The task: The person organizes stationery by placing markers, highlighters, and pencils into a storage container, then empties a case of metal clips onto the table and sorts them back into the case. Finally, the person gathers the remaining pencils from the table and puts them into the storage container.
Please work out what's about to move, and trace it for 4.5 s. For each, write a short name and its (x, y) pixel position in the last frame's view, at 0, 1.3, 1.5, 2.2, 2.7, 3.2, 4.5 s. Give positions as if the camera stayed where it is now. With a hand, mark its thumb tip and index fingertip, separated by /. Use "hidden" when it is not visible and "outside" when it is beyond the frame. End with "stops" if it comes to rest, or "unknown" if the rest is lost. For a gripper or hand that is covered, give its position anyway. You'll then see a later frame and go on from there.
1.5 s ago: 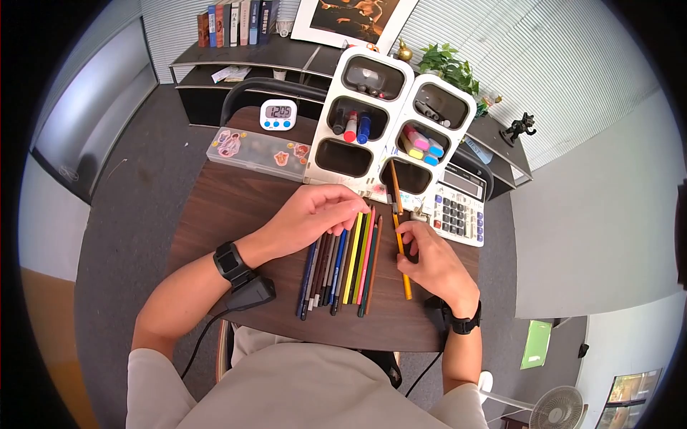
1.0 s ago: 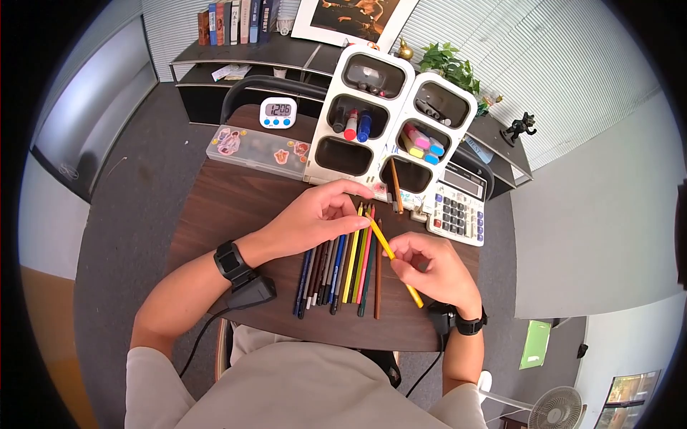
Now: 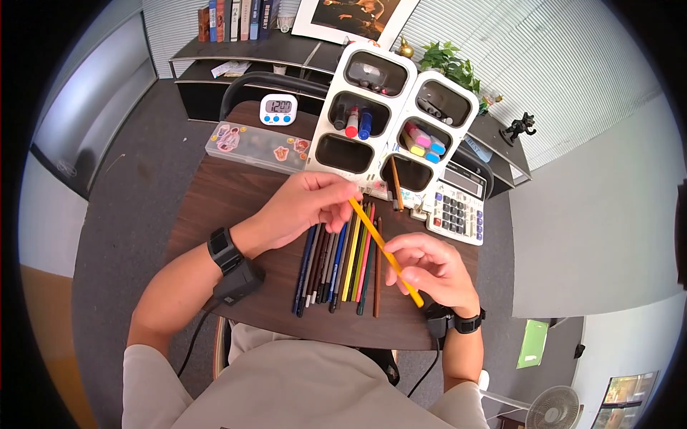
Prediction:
golden yellow pencil: (386, 252) (402, 185) stops
reddish brown pencil: (378, 268) (378, 268) (378, 268) (378, 268) (378, 268) (398, 255) (432, 191)
left hand: (350, 190)/(360, 205) (354, 191)/(375, 196) (355, 192)/(375, 195) (361, 191)/(379, 198) (355, 190)/(374, 196) (355, 198)/(370, 206) (340, 165)/(361, 187)
right hand: (399, 276)/(385, 248) (408, 223)/(407, 194) (405, 226)/(407, 185) (392, 235)/(391, 185) (411, 225)/(414, 205) (407, 259)/(413, 257) (434, 236)/(432, 216)

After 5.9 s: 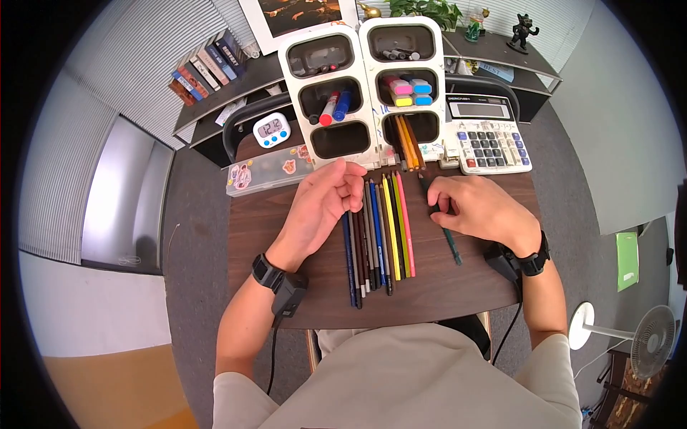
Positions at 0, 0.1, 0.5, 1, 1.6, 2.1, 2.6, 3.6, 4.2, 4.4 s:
dark green pencil: (441, 221) (442, 211) (421, 226) (393, 205) (433, 136) (420, 142) stops
pink pencil: (407, 225) (407, 225) (407, 225) (407, 225) (407, 225) (407, 225) (407, 225) (428, 208) (411, 219) (393, 182)
olive green pencil: (401, 227) (401, 227) (401, 227) (401, 227) (401, 227) (401, 227) (401, 227) (424, 209) stops
left hand: (335, 158)/(364, 173) (336, 158)/(364, 173) (371, 191)/(384, 184) (330, 158)/(351, 160) (330, 155)/(360, 163) (331, 155)/(362, 166) (332, 156)/(362, 167) (337, 158)/(363, 174) (355, 176)/(372, 178) (327, 157)/(350, 159)
right hand: (439, 219)/(439, 208) (443, 214)/(443, 200) (435, 234)/(435, 222) (425, 244)/(412, 230) (453, 163)/(442, 156) (438, 165)/(425, 145) (418, 238)/(409, 228) (437, 218)/(446, 215) (421, 234)/(414, 220) (428, 216)/(411, 190)

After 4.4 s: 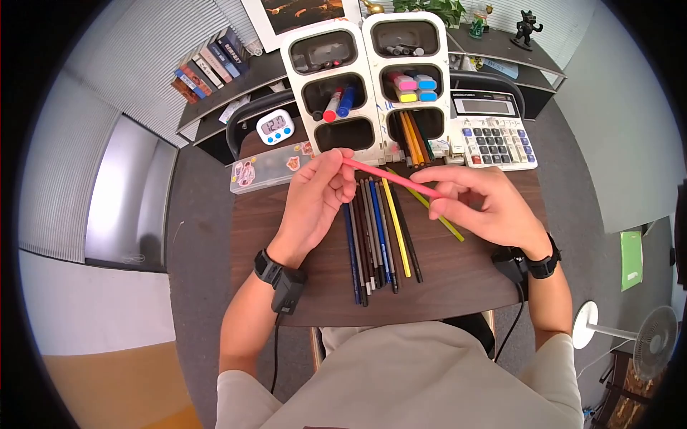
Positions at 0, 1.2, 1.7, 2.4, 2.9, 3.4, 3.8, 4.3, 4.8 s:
pink pencil: (397, 179) (434, 136) stops
olive green pencil: (427, 205) (427, 205) (427, 205) (427, 205) (427, 205) (423, 198) (410, 213) (409, 176) (468, 140)
left hand: (331, 154)/(354, 156) (380, 189)/(394, 148) (378, 189)/(393, 148) (377, 187)/(393, 149) (367, 178)/(384, 146) (361, 173)/(377, 179) (371, 179)/(360, 165) (333, 152)/(352, 157) (345, 158)/(371, 153)
right hand: (433, 213)/(415, 187) (454, 164)/(444, 141) (450, 175)/(438, 140) (450, 177)/(437, 136) (453, 178)/(455, 169) (455, 216)/(457, 210) (442, 230)/(445, 223) (453, 208)/(432, 192) (512, 156)/(478, 155)

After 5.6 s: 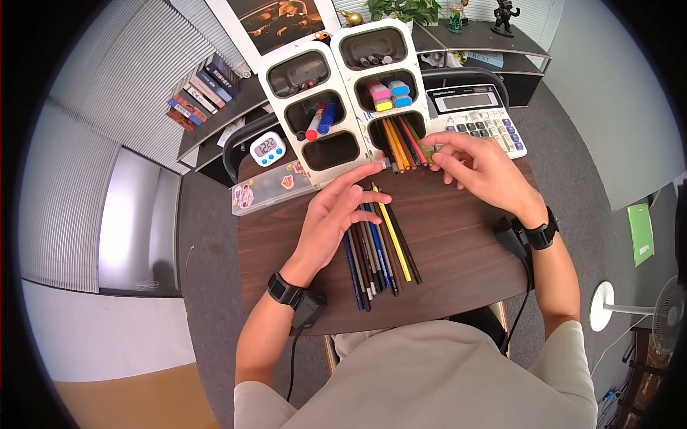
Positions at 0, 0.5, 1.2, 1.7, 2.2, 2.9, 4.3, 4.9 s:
black pencil: (401, 235) (401, 235) (401, 235) (413, 218) (403, 231) (361, 179) (351, 166) (348, 167)
lemon yellow pencil: (392, 232) (392, 232) (392, 232) (392, 232) (392, 232) (392, 232) (402, 212) (399, 215)
left hand: (354, 184)/(373, 164) (353, 183)/(372, 163) (363, 204)/(367, 207) (384, 228)/(380, 223) (386, 235)/(391, 210) (379, 233)/(385, 186) (353, 190)/(349, 165) (350, 195)/(351, 176)
right hand: (438, 158)/(424, 142) (443, 152)/(429, 137) (419, 245)/(419, 229) (422, 231)/(428, 218) (408, 234)/(410, 230) (390, 227)/(375, 212) (415, 227)/(407, 205) (421, 227)/(423, 223)

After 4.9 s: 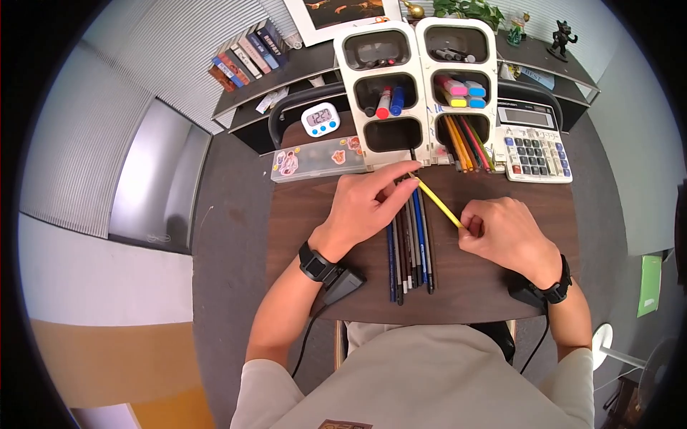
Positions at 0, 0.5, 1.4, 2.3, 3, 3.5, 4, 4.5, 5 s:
lemon yellow pencil: (449, 213) (429, 215) (389, 167) (383, 152) (372, 155) (371, 154) (373, 154) stops
dark brown pencil: (429, 238) hidden hidden hidden hidden (436, 232) (454, 219) (455, 210) (440, 202)
left hand: (408, 183)/(413, 165) (411, 191)/(406, 184) (419, 205)/(415, 164) (417, 194)/(416, 165) (404, 184)/(396, 169) (402, 182)/(390, 165) (399, 179)/(389, 161) (396, 180)/(386, 143) (396, 179)/(387, 142)
right hand: (469, 231)/(471, 227) (450, 241)/(444, 223) (434, 216)/(415, 174) (440, 224)/(434, 190) (432, 261)/(425, 242) (446, 238)/(443, 220) (461, 227)/(459, 208) (460, 218)/(457, 200) (453, 216)/(443, 202)

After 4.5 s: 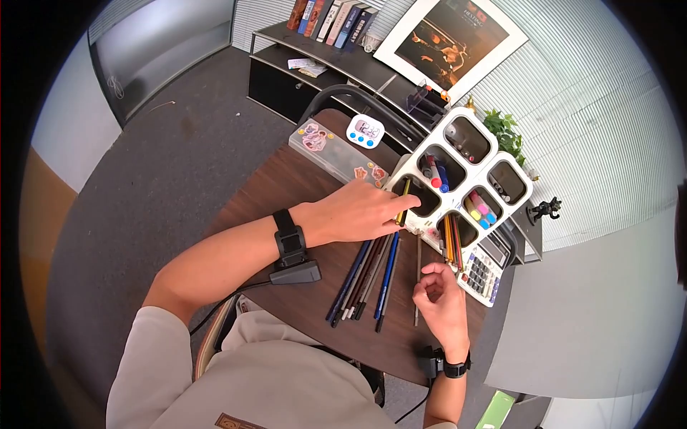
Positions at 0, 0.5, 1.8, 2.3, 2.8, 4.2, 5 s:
dark brown pencil: (418, 279) (419, 268) (421, 230) (419, 223) stops
gray pencil with black end: (389, 286) (389, 286) (389, 286) (389, 286) (389, 286) (399, 286) (415, 282)
bright blue pencil: (388, 275) (388, 275) (388, 275) (388, 275) (388, 275) (397, 273) (407, 271)
left hand: (395, 229)/(414, 200) (398, 229)/(417, 201) (400, 237)/(416, 208) (404, 240)/(416, 209) (403, 240)/(413, 211) (399, 230)/(421, 212) (404, 218)/(417, 212)
right hand: (417, 287)/(423, 273) (420, 284)/(421, 270) (413, 276)/(428, 234) (407, 280)/(425, 233) (405, 280)/(422, 234) (395, 294)/(404, 269) (412, 292)/(416, 296)

